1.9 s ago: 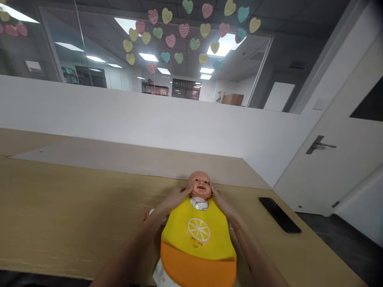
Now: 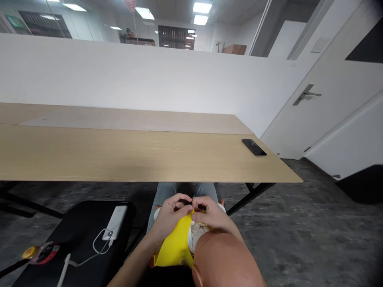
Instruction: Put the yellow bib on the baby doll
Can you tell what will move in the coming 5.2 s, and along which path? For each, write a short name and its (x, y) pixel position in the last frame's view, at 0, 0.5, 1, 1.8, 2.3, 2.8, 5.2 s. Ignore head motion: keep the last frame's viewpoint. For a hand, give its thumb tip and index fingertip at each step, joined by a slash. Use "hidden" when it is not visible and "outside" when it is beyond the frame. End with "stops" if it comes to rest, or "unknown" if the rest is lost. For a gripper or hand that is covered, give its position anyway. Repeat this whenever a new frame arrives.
baby doll in white pajamas: (215, 249) (215, 251) (215, 251) (211, 247) (208, 246) (208, 244) (192, 135)
yellow bib with orange pocket: (175, 246) (175, 244) (175, 244) (173, 248) (169, 273) (178, 257) (194, 161)
left hand: (192, 206)/(191, 203) (195, 217)/(185, 215) (195, 219)/(196, 217) (187, 224)/(194, 205) (176, 259)/(196, 217) (190, 236)/(198, 221) unknown
right hand: (190, 216)/(199, 215) (192, 206)/(203, 215) (198, 202)/(204, 212) (207, 195)/(207, 202) (206, 197)/(214, 201) (204, 195)/(207, 194) (200, 143)/(197, 144)

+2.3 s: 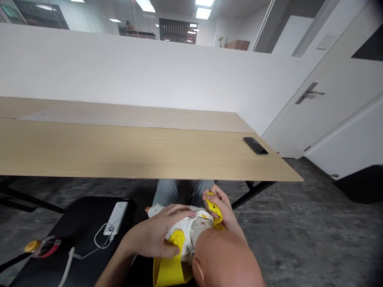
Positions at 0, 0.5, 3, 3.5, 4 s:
baby doll in white pajamas: (209, 243) (210, 241) (194, 132) (193, 130) (195, 124)
yellow bib with orange pocket: (170, 268) (178, 252) (195, 159) (195, 158) (194, 154)
left hand: (177, 255)/(197, 214) (191, 232)/(199, 218) unknown
right hand: (207, 195)/(215, 198) (205, 192)/(208, 192) (201, 140)/(198, 141) (201, 140)/(198, 142) (210, 114)/(210, 122)

